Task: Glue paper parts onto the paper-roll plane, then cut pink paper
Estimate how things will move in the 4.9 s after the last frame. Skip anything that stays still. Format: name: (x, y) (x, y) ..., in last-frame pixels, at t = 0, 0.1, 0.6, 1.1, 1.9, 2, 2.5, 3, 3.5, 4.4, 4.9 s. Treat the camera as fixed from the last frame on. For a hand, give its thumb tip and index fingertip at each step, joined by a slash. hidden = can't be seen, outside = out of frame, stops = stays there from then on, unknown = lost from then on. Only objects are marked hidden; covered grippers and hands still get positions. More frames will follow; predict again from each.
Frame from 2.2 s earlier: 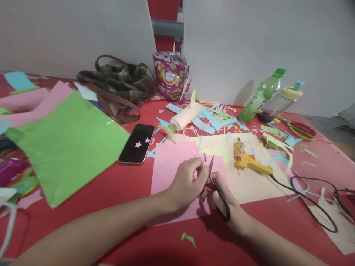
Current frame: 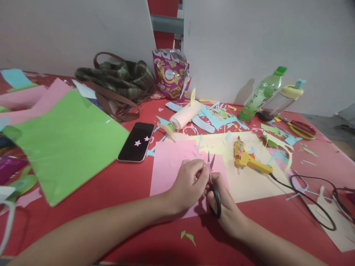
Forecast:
black-handled scissors: (211, 182) (211, 181) (233, 161) (226, 165) (231, 162) (231, 162) (216, 169) (212, 175) (212, 175) stops
tiny pink paper cutout: (209, 169) (209, 169) (213, 174) (214, 181) (215, 173) (215, 174) (204, 151) (206, 158) (206, 158) (203, 160) (201, 159)
left hand: (207, 167)/(201, 182) (207, 166)/(200, 182) (210, 174)/(203, 184) (210, 182)/(200, 188) (215, 174)/(209, 186) (216, 174)/(211, 188) (205, 151)/(200, 163) (206, 158)/(202, 169) (205, 159)/(202, 170) (202, 162)/(195, 172) (203, 161)/(196, 171)
right hand: (210, 190)/(208, 188) (209, 190)/(209, 189) (219, 174)/(230, 168) (213, 181)/(225, 173) (217, 173)/(229, 169) (217, 173)/(229, 168) (219, 184)/(219, 175) (223, 193)/(215, 181) (222, 194)/(215, 181) (222, 192)/(214, 184) (219, 191)/(215, 184)

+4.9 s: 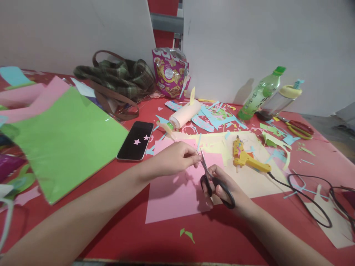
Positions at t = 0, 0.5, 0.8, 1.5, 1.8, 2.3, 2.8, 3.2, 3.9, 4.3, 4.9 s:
tiny pink paper cutout: (200, 157) (199, 157) (200, 157) (201, 159) (201, 159) (206, 160) stops
left hand: (202, 159)/(195, 169) (203, 159)/(194, 170) (203, 159)/(194, 171) (204, 160)/(193, 172) (203, 160)/(195, 172) (208, 159)/(203, 173) (208, 159)/(204, 172) (209, 160)/(207, 173) (208, 161)/(207, 174) stops
right hand: (218, 189)/(214, 182) (218, 188)/(214, 182) (219, 189)/(215, 182) (217, 187)/(215, 182) (217, 186)/(215, 181) (224, 184)/(215, 179) (219, 183)/(213, 179) (218, 184)/(214, 178) (215, 183)/(213, 179) (214, 183)/(213, 179) (212, 182)/(213, 179)

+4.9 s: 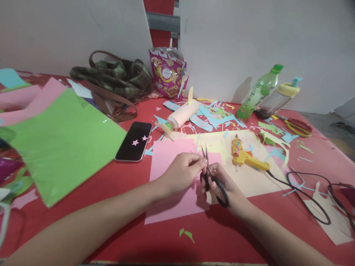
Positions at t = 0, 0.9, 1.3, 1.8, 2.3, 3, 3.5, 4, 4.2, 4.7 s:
black-handled scissors: (209, 171) (216, 163) (214, 167) (212, 167) (217, 167) (211, 176) (221, 164) (219, 168) (217, 169) (216, 171)
tiny pink paper cutout: (206, 162) (201, 155) hidden hidden hidden hidden hidden hidden hidden hidden
small pink paper rectangle: hidden hidden hidden hidden hidden (197, 188) (199, 176) (198, 175) stops
left hand: (207, 161)/(204, 176) (201, 155)/(199, 165) (174, 153)/(172, 157) (168, 165)/(166, 165) (177, 161)/(174, 164) (198, 191)/(193, 194) (193, 186)/(190, 171) (189, 179)/(187, 174) (192, 181)/(185, 173) (191, 177)/(191, 177)
right hand: (211, 182)/(212, 179) (224, 168)/(219, 174) (220, 169)/(215, 175) (217, 171)/(213, 175) (212, 178)/(220, 172) (200, 189)/(214, 178) (209, 174)/(223, 168) (206, 176)/(221, 169) (205, 178)/(220, 171) (205, 180)/(218, 172)

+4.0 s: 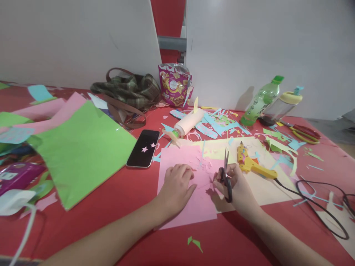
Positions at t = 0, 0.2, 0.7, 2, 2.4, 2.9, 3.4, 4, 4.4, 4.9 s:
black-handled scissors: (225, 174) (224, 176) (222, 178) (225, 179) (226, 183) (219, 187) (217, 187) (215, 188) (223, 182) (224, 179)
small pink paper rectangle: (205, 181) (204, 181) (203, 180) (206, 190) (207, 183) (207, 183) (207, 185) (207, 187) (209, 183) (212, 184)
left hand: (197, 186)/(194, 181) (199, 187)/(192, 179) (198, 184)/(198, 184) (202, 192)/(206, 184) (203, 186)/(200, 188) (205, 197)/(205, 187) (206, 200)/(207, 187) (212, 198)/(210, 190) (210, 193)/(206, 185) (210, 195)/(207, 187)
right hand: (213, 183)/(227, 176) (212, 184)/(227, 178) (212, 186)/(225, 179) (214, 188)/(228, 179) (215, 189)/(229, 181) (213, 192)/(222, 183) (213, 193)/(222, 183) (215, 196)/(221, 186) (213, 191)/(227, 179) (214, 191)/(228, 180)

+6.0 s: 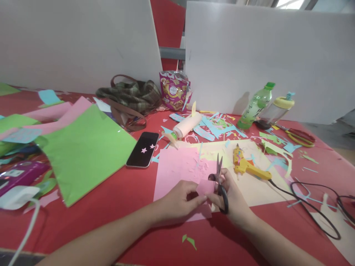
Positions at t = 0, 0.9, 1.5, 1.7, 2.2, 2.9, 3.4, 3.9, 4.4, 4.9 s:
black-handled scissors: (218, 181) (216, 175) (210, 174) (211, 173) (210, 174) (210, 175) stops
small pink paper rectangle: (206, 188) (189, 160) (196, 141) (198, 143) (202, 152) (202, 153) (203, 153) (204, 153) (204, 152) (205, 159)
left hand: (205, 196)/(194, 205) (190, 165)/(185, 176) (198, 145)/(192, 157) (200, 148)/(192, 159) (205, 157)/(194, 166) (204, 158)/(199, 169) (205, 158)/(200, 169) (205, 158)/(198, 168) (203, 158)/(195, 166) (203, 165)/(197, 174)
right hand: (205, 197)/(219, 183) (215, 181)/(218, 180) (217, 187)/(214, 184) (218, 189)/(213, 185) (217, 187)/(210, 186) (214, 185)/(209, 185) (211, 185)/(210, 187) (212, 183)/(214, 186) (210, 186)/(215, 188) (214, 187)/(212, 187)

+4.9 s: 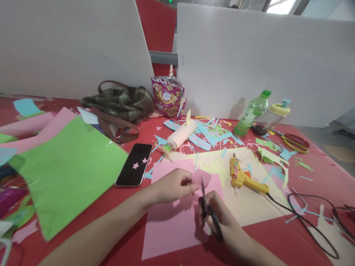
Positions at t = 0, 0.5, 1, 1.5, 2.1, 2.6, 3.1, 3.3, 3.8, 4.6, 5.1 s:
black-handled scissors: (205, 200) (203, 201) (200, 205) (197, 216) (196, 220) (196, 221) (205, 199) (214, 194) (216, 196) (217, 188) (213, 184)
small pink paper rectangle: (201, 179) (200, 180) (197, 184) (189, 194) hidden hidden hidden hidden hidden hidden hidden
small pink paper snippet: hidden hidden hidden hidden (176, 206) (177, 211) (185, 201) (196, 201) (205, 211) (201, 200) (198, 198)
left hand: (199, 186)/(193, 195) (196, 188)/(188, 197) (192, 192)/(185, 201) (181, 202)/(171, 209) (178, 208)/(164, 207) (179, 214)/(168, 216) (186, 203)/(174, 205) (194, 203)/(182, 206) (203, 215)/(195, 223) (202, 198)/(198, 215) (196, 197)/(191, 213)
right hand: (211, 217)/(209, 211) (209, 219)/(210, 214) (204, 225)/(208, 218) (199, 234)/(208, 222) (199, 241)/(208, 223) (199, 243)/(207, 225) (207, 213)/(214, 206) (209, 208)/(218, 199) (205, 211)/(217, 201) (205, 198)/(217, 194) (202, 194)/(213, 189)

